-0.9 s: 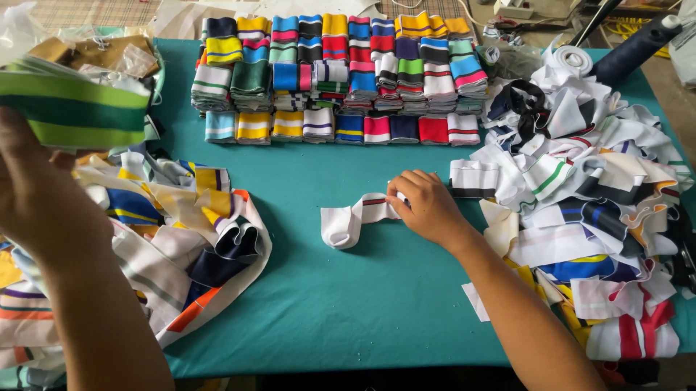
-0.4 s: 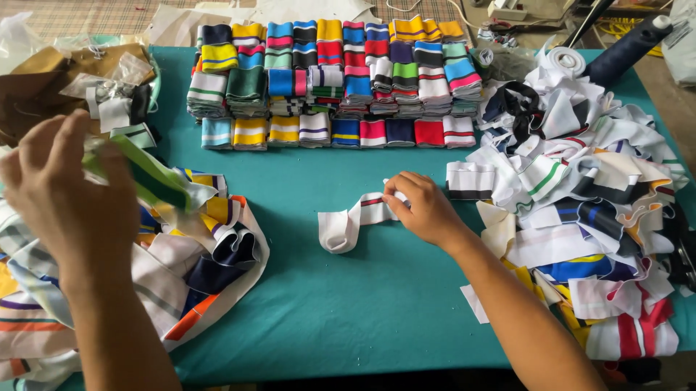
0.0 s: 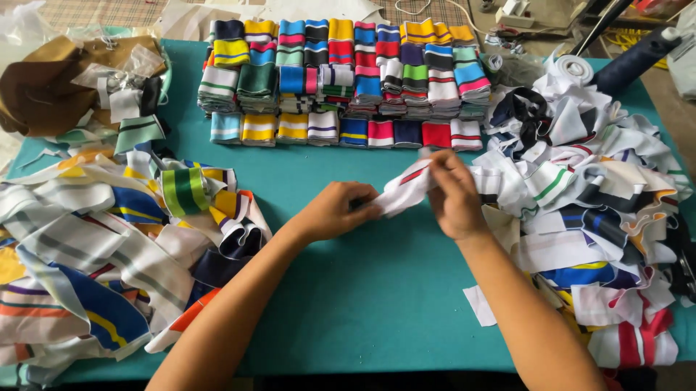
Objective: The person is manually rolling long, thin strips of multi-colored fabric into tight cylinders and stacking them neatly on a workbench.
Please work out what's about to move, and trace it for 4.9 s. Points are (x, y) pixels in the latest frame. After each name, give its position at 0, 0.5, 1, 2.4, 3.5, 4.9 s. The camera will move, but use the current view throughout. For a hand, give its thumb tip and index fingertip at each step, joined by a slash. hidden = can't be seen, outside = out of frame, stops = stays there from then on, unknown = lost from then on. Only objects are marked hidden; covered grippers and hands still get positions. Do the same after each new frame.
white fabric strip with dark red stripe: (405, 189) (358, 215) (364, 217) (376, 163) (371, 219) (372, 226)
left hand: (378, 210)/(378, 212) (353, 192)/(385, 171) (372, 203)/(384, 177) (347, 173)/(357, 179) (355, 180)/(359, 181) (377, 195)/(374, 196)
right hand: (433, 164)/(429, 166) (392, 200)/(382, 183) (391, 193)/(387, 209) (453, 163)/(430, 157) (386, 190)/(377, 189) (377, 201)/(375, 207)

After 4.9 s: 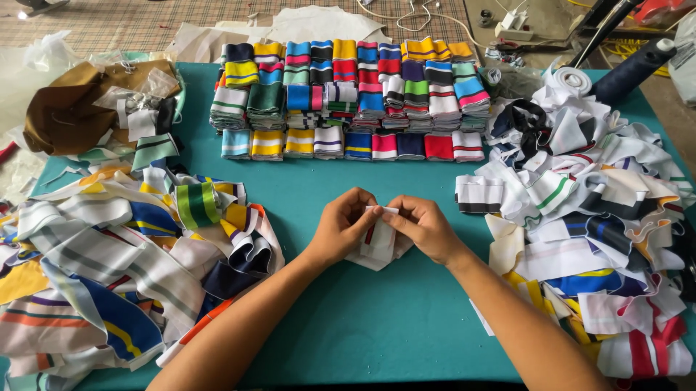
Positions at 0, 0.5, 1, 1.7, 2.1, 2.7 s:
right hand: (382, 214)/(380, 220) (380, 205)/(377, 217) (389, 200)/(381, 210) stops

